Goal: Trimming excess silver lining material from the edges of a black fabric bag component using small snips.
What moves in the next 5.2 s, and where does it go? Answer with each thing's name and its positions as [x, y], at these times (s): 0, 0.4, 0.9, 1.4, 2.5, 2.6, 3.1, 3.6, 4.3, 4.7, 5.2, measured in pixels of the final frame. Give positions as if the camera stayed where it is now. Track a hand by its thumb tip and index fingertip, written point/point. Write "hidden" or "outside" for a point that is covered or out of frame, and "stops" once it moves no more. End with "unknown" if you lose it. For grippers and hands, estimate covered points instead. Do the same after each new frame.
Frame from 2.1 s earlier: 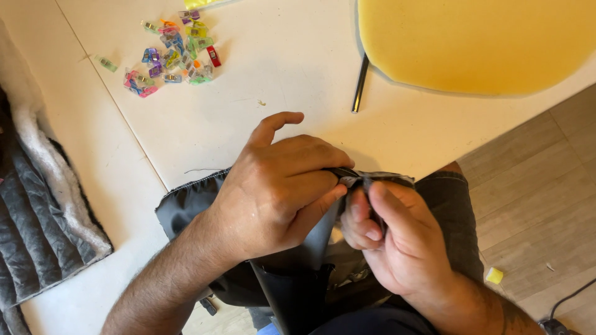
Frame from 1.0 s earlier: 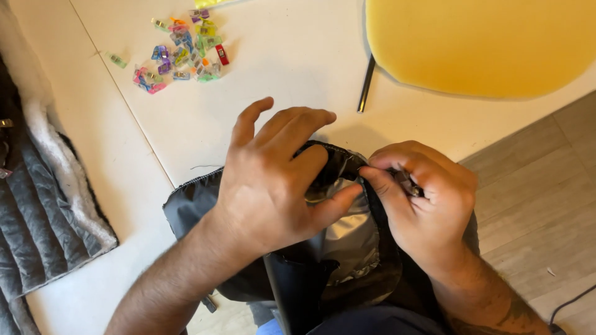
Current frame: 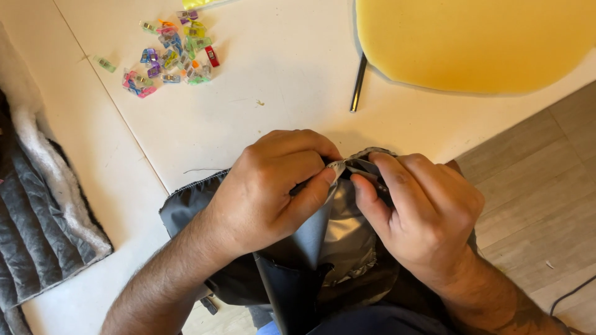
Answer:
small metal thread snips: [369, 172] [369, 170] [416, 167] [406, 176] [360, 167] [361, 166] [372, 157] [400, 154] [356, 167] [353, 165] [384, 164]
left hand: [333, 169]/[327, 177] [339, 174]/[322, 186] [340, 174]/[323, 186] [323, 176]/[290, 164] [332, 164]/[324, 173] [333, 166]/[324, 174] [333, 166]/[323, 176] [291, 155]/[274, 171] [313, 155]/[309, 168] [315, 161]/[303, 172] [316, 164]/[307, 176]
right hand: [357, 178]/[375, 156] [357, 173]/[372, 152] [371, 178]/[395, 144] [361, 164]/[385, 159] [350, 169]/[366, 155] [352, 169]/[368, 154] [360, 156]/[372, 157] [357, 148]/[384, 136] [342, 166]/[358, 135] [340, 163]/[356, 136] [355, 157]/[377, 138]

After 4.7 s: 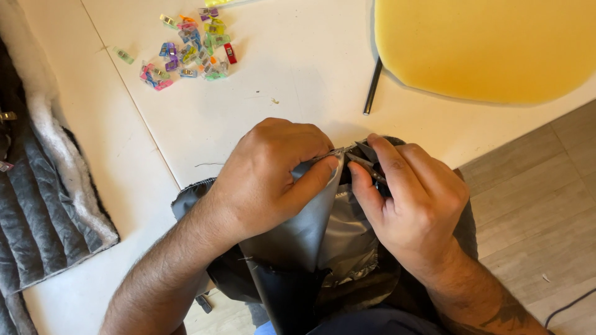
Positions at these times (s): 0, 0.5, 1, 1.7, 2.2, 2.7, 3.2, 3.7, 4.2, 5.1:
small metal thread snips: [369, 165] [400, 165] [406, 172] [366, 168] [364, 165] [403, 155] [413, 154] [405, 165] [361, 172] [359, 164]
left hand: [332, 159]/[320, 170] [333, 161]/[323, 173] [345, 170]/[309, 155] [310, 166]/[327, 164] [323, 172]/[306, 180] [328, 170]/[309, 178] [296, 160]/[294, 156] [316, 164]/[297, 169] [313, 164]/[287, 173] [325, 172]/[300, 182]
right hand: [356, 162]/[372, 136] [372, 157]/[394, 140] [367, 155]/[381, 151] [357, 164]/[368, 143] [354, 159]/[366, 140] [392, 141]/[388, 137] [374, 148]/[394, 138] [368, 149]/[386, 146] [350, 175]/[362, 143] [349, 164]/[364, 140]

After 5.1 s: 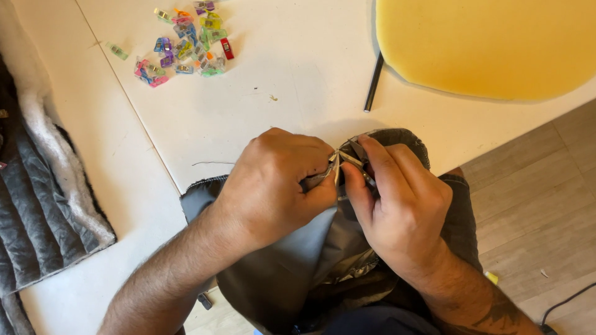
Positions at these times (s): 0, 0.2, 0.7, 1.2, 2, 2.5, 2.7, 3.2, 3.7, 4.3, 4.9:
small metal thread snips: [359, 163] [357, 163] [407, 160] [400, 172] [360, 171] [352, 162] [384, 169] [387, 174] [365, 182] [353, 170] [393, 168]
left hand: [324, 171]/[298, 182] [317, 176]/[306, 189] [326, 162]/[298, 180] [328, 164]/[292, 168] [331, 166]/[317, 178] [342, 166]/[316, 184] [329, 164]/[319, 175] [314, 165]/[293, 154] [310, 168]/[311, 169] [322, 179]/[313, 184] [314, 171]/[295, 173]
right hand: [349, 162]/[364, 138] [346, 161]/[360, 139] [368, 152]/[386, 136] [362, 155]/[381, 144] [350, 167]/[362, 144] [342, 164]/[353, 149] [359, 164]/[373, 137] [358, 157]/[371, 141] [352, 184]/[362, 154] [341, 170]/[357, 146] [359, 158]/[373, 132]

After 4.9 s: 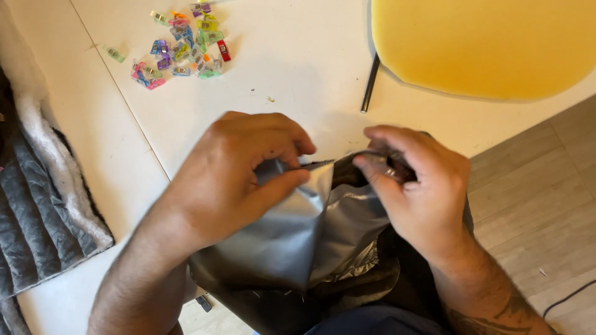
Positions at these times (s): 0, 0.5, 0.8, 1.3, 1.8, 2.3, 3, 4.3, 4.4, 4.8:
black fabric bag with silver lining: [326, 235] [323, 238] [321, 238] [318, 239] [320, 240] [317, 236] stops
small metal thread snips: [389, 168] [384, 170] [388, 163] [350, 176] [388, 174] [376, 180] [346, 181] [380, 192] stops
left hand: [310, 172]/[291, 174] [317, 170]/[285, 175] [316, 168]/[304, 180] [319, 175]/[288, 191] [320, 181]/[306, 190] [306, 175]/[292, 151] [303, 175]/[282, 190] [335, 188]/[285, 175] [299, 166]/[284, 186] [279, 176]/[266, 195]
right hand: [355, 158]/[369, 133] [358, 151]/[370, 137] [365, 154]/[386, 119] [338, 174]/[350, 149] [364, 157]/[369, 143] [351, 160]/[362, 151] [337, 185]/[347, 153] [355, 163]/[366, 156] [357, 159]/[371, 153] [345, 197]/[389, 147]

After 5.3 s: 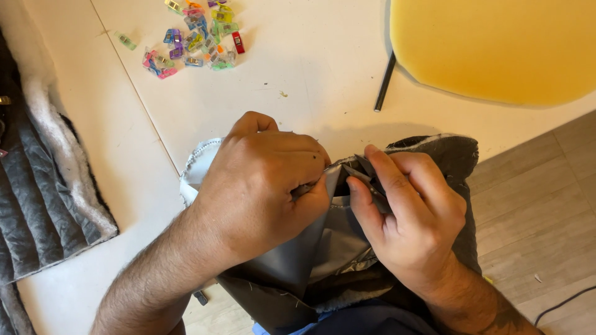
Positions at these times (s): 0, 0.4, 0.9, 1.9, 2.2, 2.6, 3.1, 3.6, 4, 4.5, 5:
small metal thread snips: [367, 179] [366, 177] [373, 173] [396, 176] [385, 182] [366, 175] [367, 176] [360, 173] [367, 179] [360, 168] [399, 169]
left hand: [301, 172]/[293, 191] [308, 177]/[292, 198] [310, 175]/[296, 194] [317, 164]/[309, 172] [309, 167]/[294, 185] [309, 171]/[291, 188] [308, 167]/[291, 187] [317, 176]/[297, 191] [307, 170]/[289, 190] [319, 171]/[297, 193] [324, 175]/[305, 187]
right hand: [357, 176]/[370, 150] [356, 174]/[369, 151] [362, 171]/[373, 154] [364, 152]/[381, 146] [370, 183]/[390, 138] [354, 176]/[369, 148] [357, 178]/[371, 150] [346, 172]/[361, 150] [356, 181]/[370, 155] [348, 170]/[363, 148] [367, 152]/[384, 128]

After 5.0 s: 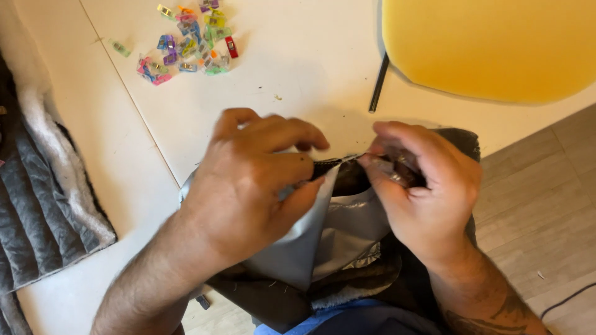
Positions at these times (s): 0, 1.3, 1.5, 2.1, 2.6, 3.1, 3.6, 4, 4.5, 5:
black fabric bag with silver lining: [328, 228] [326, 224] [328, 223] [329, 223] [331, 219] [337, 213] [328, 219] [325, 219] stops
small metal thread snips: [395, 170] [355, 172] [357, 169] [347, 159] [385, 165] [411, 157] [391, 161] [353, 170] [351, 167] [349, 154]
left hand: [320, 177]/[301, 189] [318, 166]/[300, 180] [320, 165]/[299, 180] [332, 167]/[306, 187] [325, 168]/[302, 181] [298, 155]/[284, 168] [298, 159]/[279, 178] [300, 159]/[271, 178] [299, 161]/[268, 181] [302, 163]/[274, 180]
right hand: [363, 153]/[379, 129] [347, 173]/[359, 143] [348, 172]/[359, 142] [341, 165]/[352, 140] [374, 156]/[375, 143] [376, 134]/[390, 132] [373, 134]/[379, 127] [344, 169]/[354, 139] [343, 166]/[354, 137] [346, 154]/[352, 140]

